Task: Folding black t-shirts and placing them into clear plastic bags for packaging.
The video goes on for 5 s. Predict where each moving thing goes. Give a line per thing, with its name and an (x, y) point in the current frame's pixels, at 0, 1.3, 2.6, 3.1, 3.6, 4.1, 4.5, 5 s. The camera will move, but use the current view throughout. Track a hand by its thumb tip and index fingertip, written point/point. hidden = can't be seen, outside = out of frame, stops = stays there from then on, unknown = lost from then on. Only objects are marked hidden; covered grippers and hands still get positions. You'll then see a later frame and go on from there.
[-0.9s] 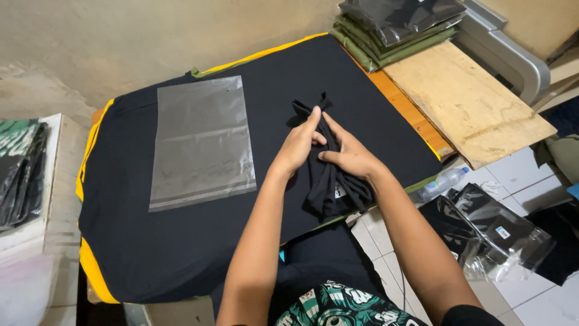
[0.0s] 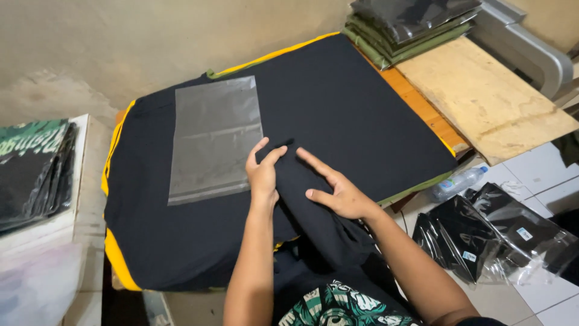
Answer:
folded black t-shirt: (317, 206) (352, 188) (316, 213) (299, 198) (301, 170) (310, 168) (308, 157) (300, 170)
clear plastic bag: (215, 139) (241, 136) (265, 133) (281, 142) (304, 164) (312, 166) (310, 143) (300, 165)
left hand: (284, 148)/(266, 139) (265, 175)/(263, 175) (257, 157)/(224, 155) (281, 177)/(226, 178) (322, 211)/(263, 189) (277, 184)/(277, 180) (290, 174)/(280, 160) (237, 155)/(250, 154)
right hand: (309, 196)/(302, 155) (359, 172)/(350, 153) (311, 193)/(302, 160) (301, 183)/(295, 152) (299, 154)/(297, 126) (305, 149)/(300, 118) (307, 156)/(303, 123) (290, 162)/(271, 136)

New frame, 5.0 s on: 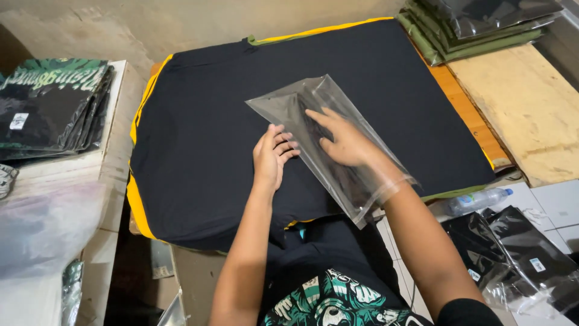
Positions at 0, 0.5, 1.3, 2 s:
left hand: (270, 125)/(281, 127) (271, 131)/(276, 132) (276, 142)/(277, 147) (277, 148)/(280, 156)
right hand: (325, 142)/(309, 112) (325, 145)/(327, 111) (329, 169)/(320, 146) (292, 152)/(306, 117)

